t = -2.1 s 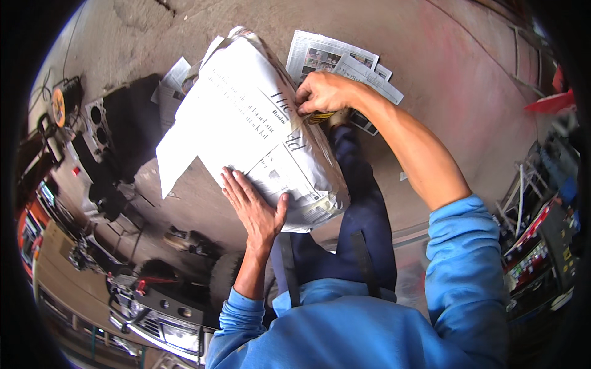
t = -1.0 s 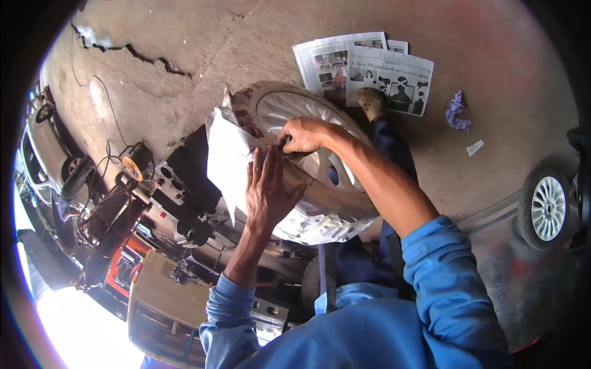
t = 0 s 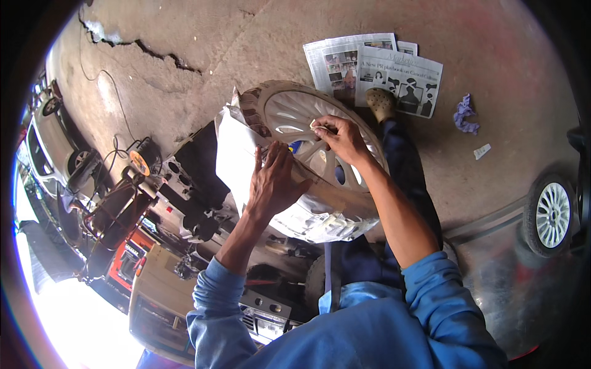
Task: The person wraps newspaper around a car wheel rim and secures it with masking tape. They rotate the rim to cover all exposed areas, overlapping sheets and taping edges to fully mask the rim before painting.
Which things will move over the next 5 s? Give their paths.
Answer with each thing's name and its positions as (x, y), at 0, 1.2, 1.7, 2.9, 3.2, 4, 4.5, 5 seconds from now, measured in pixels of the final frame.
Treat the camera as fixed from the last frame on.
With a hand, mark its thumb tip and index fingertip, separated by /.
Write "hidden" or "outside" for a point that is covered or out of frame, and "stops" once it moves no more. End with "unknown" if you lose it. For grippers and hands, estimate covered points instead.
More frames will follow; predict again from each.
car wheel wrapped in newspaper: (300, 161) (287, 162) stops
roll of masking tape: (307, 140) (281, 125) (285, 139) (298, 148) (301, 147) (307, 152) stops
left hand: (307, 183)/(289, 152) (225, 102)/(224, 109) (222, 112)/(223, 119) (225, 107)/(226, 109) (231, 106)/(232, 108) (246, 107)/(242, 106) (241, 105)/(235, 104) (253, 138)/(260, 123)
right hand: (317, 130)/(314, 126) (264, 109)/(271, 113) (264, 121)/(270, 123) (267, 139)/(280, 141) (270, 138)/(281, 142) (275, 144)/(291, 142) (277, 146)/(290, 143) (273, 149)/(289, 144)

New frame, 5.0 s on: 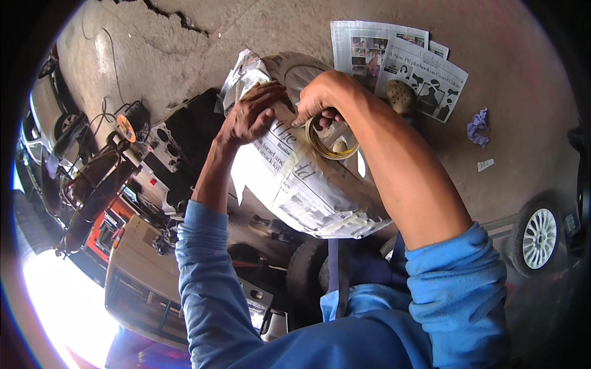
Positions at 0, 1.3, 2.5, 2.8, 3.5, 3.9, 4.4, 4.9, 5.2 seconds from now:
car wheel wrapped in newspaper: (308, 149) (323, 147) (304, 144) (303, 145) (327, 148) (360, 162) (405, 171) (400, 187) (398, 196)
roll of masking tape: (332, 137) (366, 169) (367, 166) (388, 148) (401, 143) (435, 183) (441, 174) (448, 162) (437, 179)
left hand: (275, 110)/(283, 93) (299, 158)/(294, 119) (339, 190)/(331, 152) (354, 193)/(343, 158) (314, 197)/(320, 187) (368, 233)/(358, 213) (419, 249)/(403, 231) (419, 254)/(406, 238) (415, 255)/(401, 234)
right hand: (294, 127)/(315, 125) (349, 142)/(324, 139) (341, 151)/(344, 146) (379, 136)/(378, 131) (396, 151)/(408, 138) (431, 191)/(440, 176) (462, 198)/(464, 185) (443, 166)/(448, 147) (400, 188)/(430, 152)

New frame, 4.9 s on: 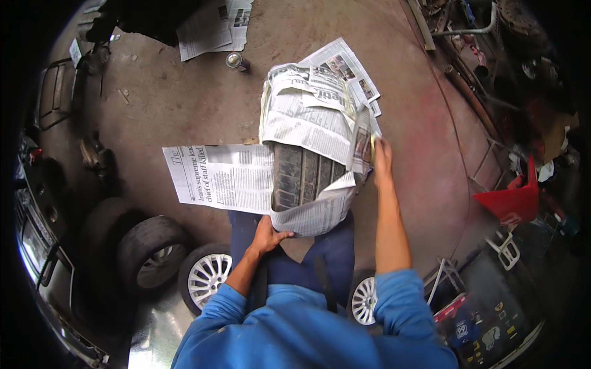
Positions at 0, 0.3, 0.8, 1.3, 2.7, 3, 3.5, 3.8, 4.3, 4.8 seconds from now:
car wheel wrapped in newspaper: (312, 149) (312, 153) (308, 155) (310, 148) (323, 145) (327, 144) (310, 149) (312, 149) (306, 147) (310, 152)
roll of masking tape: (373, 146) (374, 140) (365, 132) (367, 127) (374, 187) (371, 209) (376, 224) (375, 237) (392, 216) (368, 220)
newspaper sheet with Commodities heading: (220, 177) (220, 177) (213, 185) (321, 197) (379, 196) (377, 206) (331, 201) (320, 204) (332, 205) (312, 201)
left hand: (292, 234)/(282, 211) (286, 235)/(274, 207) (198, 208)/(205, 196) (329, 233)/(348, 210) (324, 120)/(294, 121) (329, 162)/(323, 161) (265, 146)/(268, 126) (279, 150)/(286, 142) (317, 163)/(320, 154) (258, 136)/(261, 129)
right hand: (373, 141)/(375, 139) (350, 124)/(373, 124) (324, 127)/(359, 114) (363, 118)/(374, 109) (362, 198)/(376, 181) (352, 228)/(369, 212) (355, 231)/(374, 219) (357, 239)/(377, 226) (376, 216)/(396, 204) (346, 243)/(359, 232)

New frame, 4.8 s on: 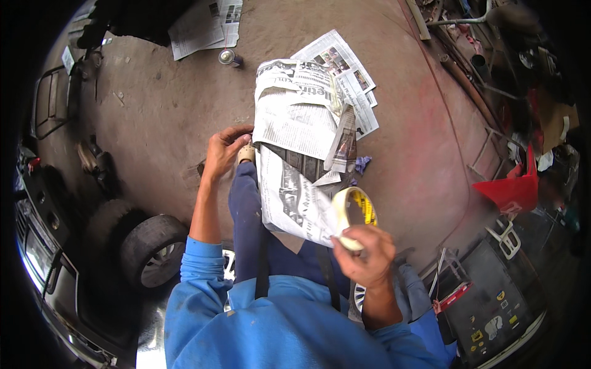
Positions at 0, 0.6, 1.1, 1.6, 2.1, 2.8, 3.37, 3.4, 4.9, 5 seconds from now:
car wheel wrapped in newspaper: (300, 148) (299, 145) (301, 144) (307, 144) (330, 157) (340, 162) (347, 162) (346, 162) (338, 158) (340, 158)
roll of masking tape: (356, 217) (332, 226) (385, 178) (355, 151) (335, 189) (338, 214) (336, 205) (336, 205) (328, 198) (327, 198)
newspaper sheet with Commodities heading: (297, 200) (275, 199) (317, 184) (314, 192) (312, 188) (327, 192) (328, 194) (329, 194) (320, 185) (319, 185)
left hand: (248, 134)/(251, 127) (270, 143)/(271, 134) (284, 158)/(275, 135) (331, 177)/(342, 169) (317, 182)/(337, 160) (316, 179)/(336, 163) (326, 177)/(337, 175) (325, 176)/(337, 174) (329, 157)/(337, 137) (331, 158)/(339, 137)
right hand: (334, 240)/(345, 229) (310, 246)/(321, 232) (370, 180)/(384, 166) (343, 159)/(355, 144) (328, 190)/(338, 180) (330, 219)/(339, 208) (330, 209)/(338, 200) (330, 209)/(339, 200) (321, 200)/(332, 194) (320, 199)/(330, 194)

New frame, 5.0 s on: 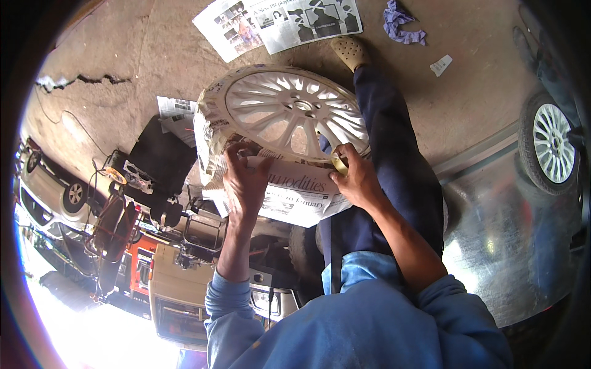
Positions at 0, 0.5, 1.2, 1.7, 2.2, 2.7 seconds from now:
roll of masking tape: (340, 161) (338, 160) (329, 152) (327, 147) (325, 159) (318, 154)
left hand: (271, 160)/(247, 147) (304, 180)/(294, 162) (318, 196)/(311, 156) (289, 189)/(289, 162) (285, 185)/(282, 162) (273, 172)/(274, 167)
right hand: (332, 172)/(338, 154) (333, 172)/(340, 152) (320, 177)/(330, 145) (312, 176)/(315, 145) (313, 182)/(316, 162) (316, 174)/(318, 155)

